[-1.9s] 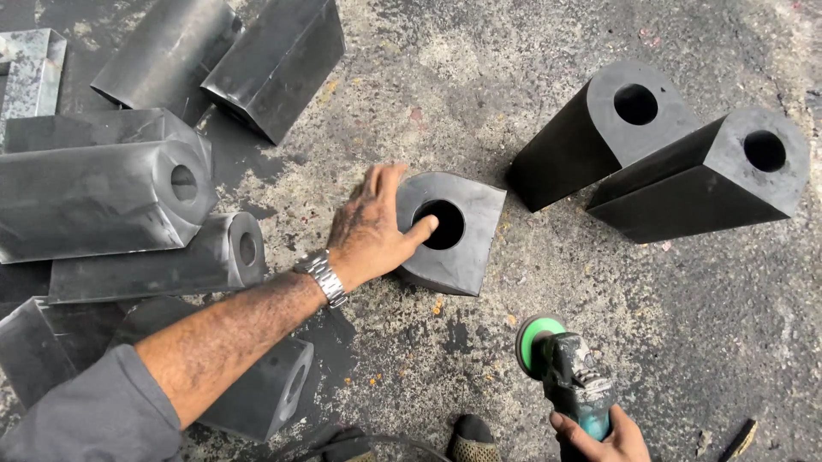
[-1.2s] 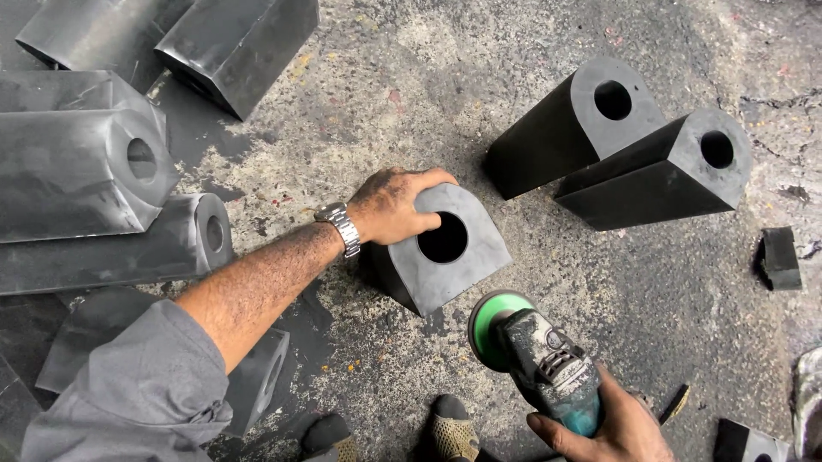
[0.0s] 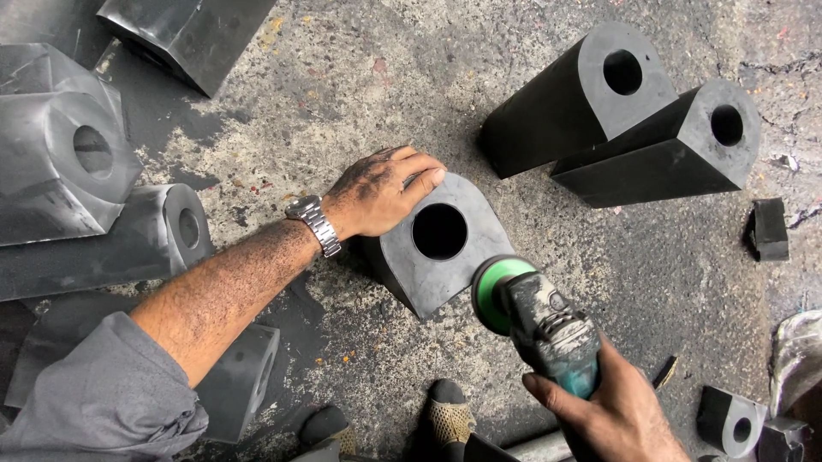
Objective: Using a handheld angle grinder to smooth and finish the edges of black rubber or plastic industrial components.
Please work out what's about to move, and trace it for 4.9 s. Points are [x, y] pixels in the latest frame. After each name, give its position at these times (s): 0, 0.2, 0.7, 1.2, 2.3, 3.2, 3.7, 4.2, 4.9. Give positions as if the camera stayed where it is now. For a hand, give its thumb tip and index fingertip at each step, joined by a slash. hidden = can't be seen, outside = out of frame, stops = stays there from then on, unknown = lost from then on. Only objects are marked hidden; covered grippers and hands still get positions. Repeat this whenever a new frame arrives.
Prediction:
teal angle grinder with green disc: [547, 330] [500, 365] [527, 348] [543, 337] [522, 342] [527, 338] [486, 333] [489, 300] [532, 321]
left hand: [439, 175]/[436, 170] [439, 179]/[437, 172] [439, 178]/[436, 173] [437, 179]/[435, 172] [435, 176]/[439, 174] [438, 176]/[445, 174] [440, 185]/[449, 181] stops
right hand: [529, 382]/[560, 338] [509, 426]/[533, 357] [519, 399]/[542, 342] [529, 393]/[546, 344] [518, 395]/[557, 334] [532, 395]/[566, 334] [489, 392]/[521, 327] [494, 366]/[534, 314] [531, 374]/[573, 311]

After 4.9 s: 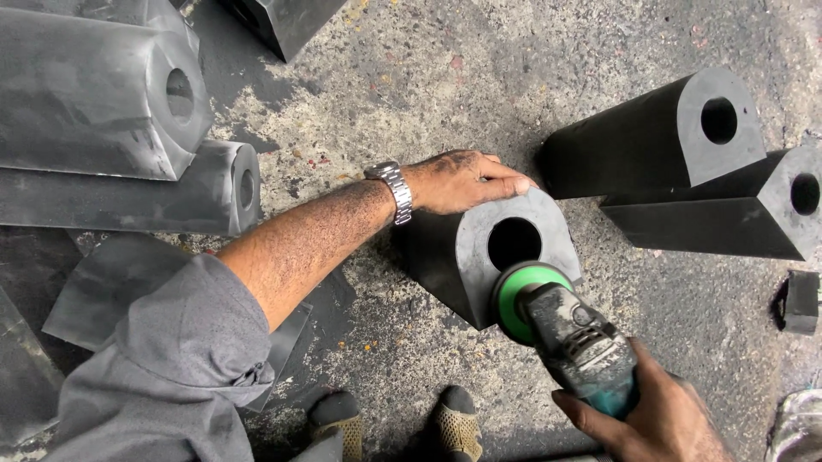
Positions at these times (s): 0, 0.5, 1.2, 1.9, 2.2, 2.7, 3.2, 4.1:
teal angle grinder with green disc: [574, 345] [576, 352] [541, 352] [590, 339] [594, 325] [590, 334] [590, 339] [595, 340]
left hand: [522, 192]/[523, 189] [521, 191]/[522, 187] [518, 187]/[523, 186] [516, 188]/[520, 189] [513, 189]/[522, 190] [513, 191]/[518, 190] [507, 188]/[519, 187] [502, 186]/[516, 187]
right hand: [570, 398]/[616, 343] [574, 406]/[616, 354] [547, 413]/[585, 355] [584, 395]/[606, 349] [575, 386]/[604, 356] [573, 386]/[612, 356] [579, 385]/[618, 372] [581, 386]/[609, 366]

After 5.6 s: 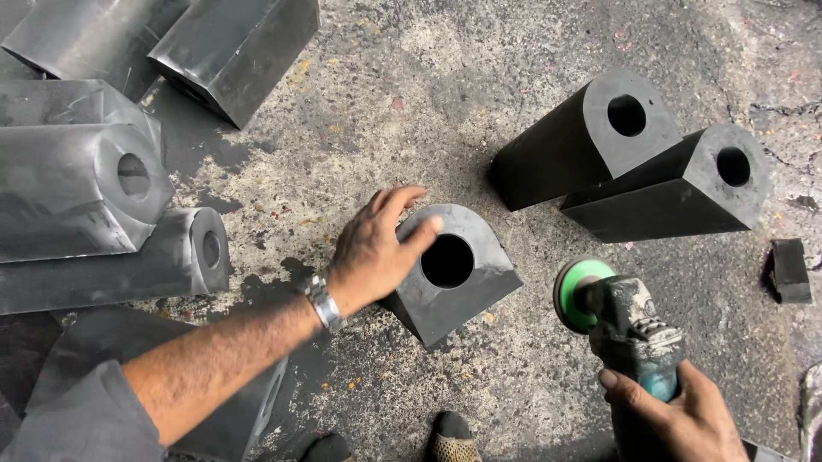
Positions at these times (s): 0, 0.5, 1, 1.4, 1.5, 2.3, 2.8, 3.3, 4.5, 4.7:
black D-shaped rubber block with round hole: [443, 271] [419, 285] stops
teal angle grinder with green disc: [628, 334] [588, 380] [510, 391] [541, 344] [524, 356] [534, 339] [515, 354] [519, 357] [544, 355] [514, 416]
left hand: [435, 225]/[418, 192] [427, 260]/[457, 226] [453, 228]/[452, 204] [451, 226]/[442, 208] [450, 228]/[443, 209] [448, 221]/[443, 208] [440, 221]/[446, 206] [443, 221]/[442, 207] stops
right hand: [608, 374]/[637, 371] [577, 433]/[599, 398] [518, 444]/[554, 377] [529, 405]/[557, 360] [530, 413]/[556, 367] [535, 396]/[574, 363] [532, 415]/[559, 368] [537, 414]/[551, 368] [547, 425]/[578, 384] outside/[550, 394]

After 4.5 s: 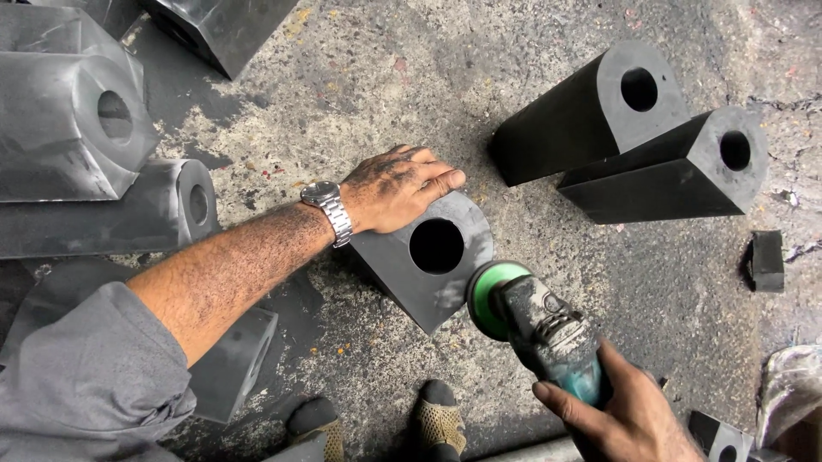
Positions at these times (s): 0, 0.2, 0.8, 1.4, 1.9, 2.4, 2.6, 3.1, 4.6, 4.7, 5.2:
black D-shaped rubber block with round hole: [424, 254] [425, 255] [423, 256] [424, 254] [426, 254] [425, 255] [425, 254] [425, 252] [422, 254] [422, 255] [400, 263]
teal angle grinder with green disc: [545, 331] [510, 388] [521, 359] [520, 336] [506, 374] [520, 374] [520, 375] [536, 368] [555, 327] [578, 317] [541, 374]
left hand: [453, 187]/[450, 173] [456, 189]/[450, 175] [453, 190]/[450, 176] [445, 188]/[460, 172] [454, 186]/[452, 175] [454, 186]/[450, 175] [455, 185]/[450, 175] [452, 183]/[451, 173] [452, 188]/[445, 175] [453, 193]/[437, 183] [413, 240]/[420, 197]
right hand: [544, 397]/[575, 361] [525, 437]/[546, 369] [531, 421]/[559, 357] [528, 406]/[550, 352] [527, 423]/[562, 361] [534, 425]/[571, 364] [531, 430]/[568, 368] [539, 427]/[577, 364] [556, 390]/[578, 344] [569, 375]/[599, 337] [544, 423]/[589, 368]

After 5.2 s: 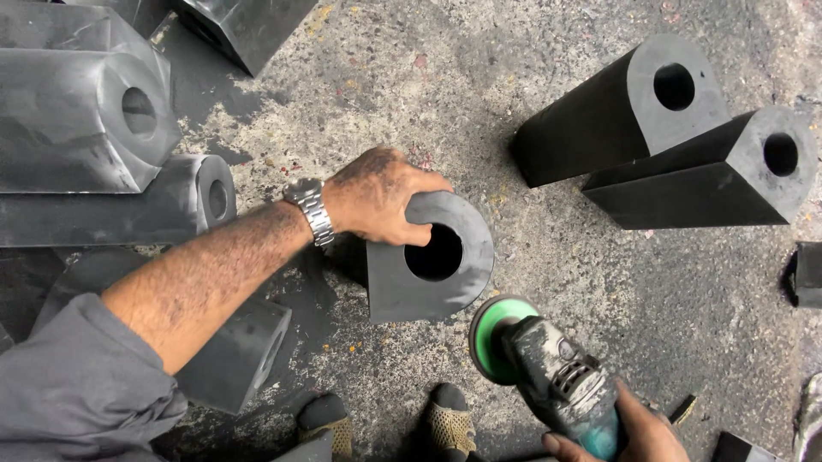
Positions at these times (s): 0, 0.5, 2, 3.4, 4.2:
teal angle grinder with green disc: [557, 379] [551, 349] [543, 314] [515, 352] [518, 350]
left hand: [432, 235]/[440, 192] [462, 211]/[450, 189] [454, 192]/[459, 185] [456, 192]/[454, 185] [453, 190]/[464, 180]
right hand: [559, 429]/[609, 375] [553, 423]/[576, 366] [551, 367]/[570, 329] [523, 417]/[542, 346] [535, 410]/[561, 347]

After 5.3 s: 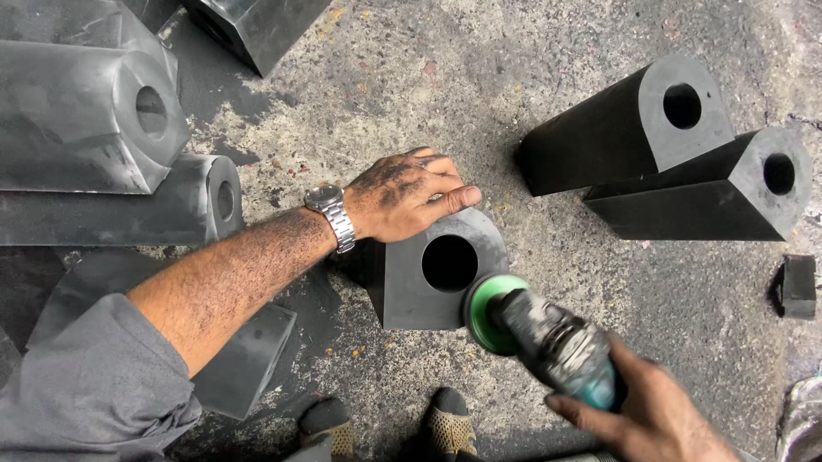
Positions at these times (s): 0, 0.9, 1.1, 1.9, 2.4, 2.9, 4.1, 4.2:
black D-shaped rubber block with round hole: [429, 267] [419, 252] [414, 260] [416, 263] [416, 263] [412, 263] [393, 266] [391, 266]
teal angle grinder with green disc: [550, 343] [531, 369] [533, 363] [517, 389] [531, 354] [532, 304] [502, 317] [510, 297]
left hand: [471, 204]/[454, 205] [425, 248]/[458, 160] [422, 263]/[465, 173] [423, 261]/[468, 173] [426, 266]/[467, 179] [426, 268]/[465, 174] [444, 200]/[439, 189] [443, 200]/[439, 189]
right hand: [562, 413]/[573, 352] [540, 424]/[565, 363] [541, 419]/[561, 361] [551, 440]/[572, 368] [547, 417]/[572, 349] [529, 376]/[552, 324] [514, 389]/[534, 341] [518, 368]/[539, 326]

